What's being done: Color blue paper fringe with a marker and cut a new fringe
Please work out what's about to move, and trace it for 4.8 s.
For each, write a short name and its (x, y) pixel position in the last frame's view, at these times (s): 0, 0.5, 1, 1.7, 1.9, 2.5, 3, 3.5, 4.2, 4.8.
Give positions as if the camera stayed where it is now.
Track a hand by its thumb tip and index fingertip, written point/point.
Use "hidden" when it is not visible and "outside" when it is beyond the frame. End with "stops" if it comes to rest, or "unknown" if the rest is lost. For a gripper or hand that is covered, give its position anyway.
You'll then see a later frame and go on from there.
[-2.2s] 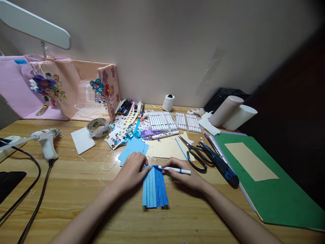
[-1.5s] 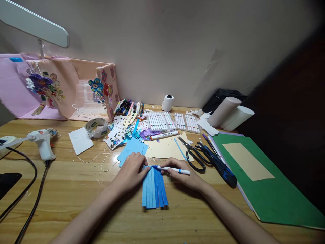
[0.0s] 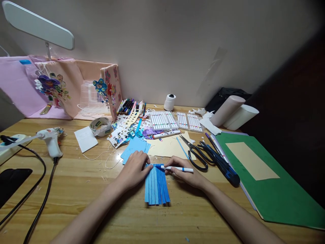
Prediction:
blue paper fringe: (156, 184) (156, 185) (158, 184) (158, 184) (157, 184) (157, 184) (158, 180) (158, 180) (158, 181) (158, 178)

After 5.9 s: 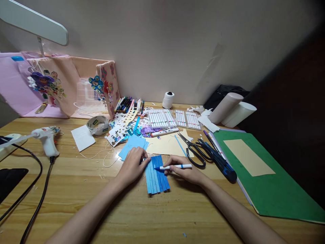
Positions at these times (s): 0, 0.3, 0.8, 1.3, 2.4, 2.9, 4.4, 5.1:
blue paper fringe: (156, 175) (157, 174) (156, 175) (156, 174) (156, 174) (157, 173) (157, 173) (155, 168)

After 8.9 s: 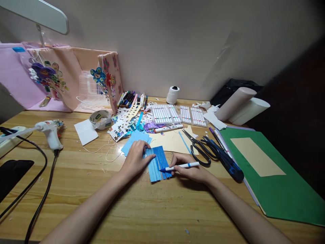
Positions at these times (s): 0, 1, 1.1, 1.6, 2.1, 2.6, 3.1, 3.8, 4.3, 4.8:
white marker with blue tip: (180, 167) (186, 156) (185, 157) (179, 163) (177, 165) (176, 163) (178, 164) (179, 166) (179, 168) (179, 165)
left hand: (155, 154)/(150, 149) (151, 149)/(149, 149) (151, 149)/(149, 148) (157, 160)/(155, 162) (156, 159)/(155, 161) (155, 158)/(155, 160) (156, 159)/(155, 160) (157, 163)/(156, 159) stops
right hand: (172, 167)/(172, 169) (180, 154)/(176, 155) (178, 156)/(174, 153) (170, 166)/(170, 166) (170, 168)/(167, 167) (170, 165)/(166, 163) (170, 168)/(169, 168) (171, 172)/(170, 170) (171, 174)/(171, 172) (172, 170)/(171, 169)

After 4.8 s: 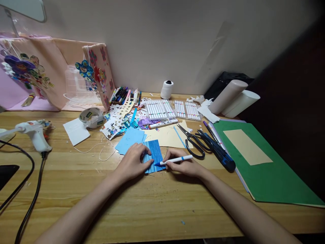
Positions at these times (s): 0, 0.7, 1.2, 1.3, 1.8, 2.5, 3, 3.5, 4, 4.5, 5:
white marker with blue tip: (174, 160) (175, 159) (175, 159) (175, 161) (174, 159) (175, 163) (175, 163) (175, 162) (176, 162) (175, 162) (179, 152)
left hand: (152, 159)/(151, 156) (152, 160)/(151, 156) (152, 160)/(150, 156) (152, 159)/(150, 156) (152, 158)/(150, 156) (152, 160)/(151, 156) (152, 161)/(150, 156) (153, 160)/(151, 155) (152, 160)/(150, 156) (151, 157)/(151, 157) (144, 146)/(145, 145)
right hand: (167, 166)/(166, 165) (166, 164)/(167, 164) (166, 163)/(168, 164) (166, 164)/(167, 165) (166, 163)/(166, 164) (168, 169)/(168, 169) (167, 169)/(167, 168) (167, 168)/(168, 167) (167, 167)/(169, 167) (166, 167)/(168, 167) (171, 152)/(170, 153)

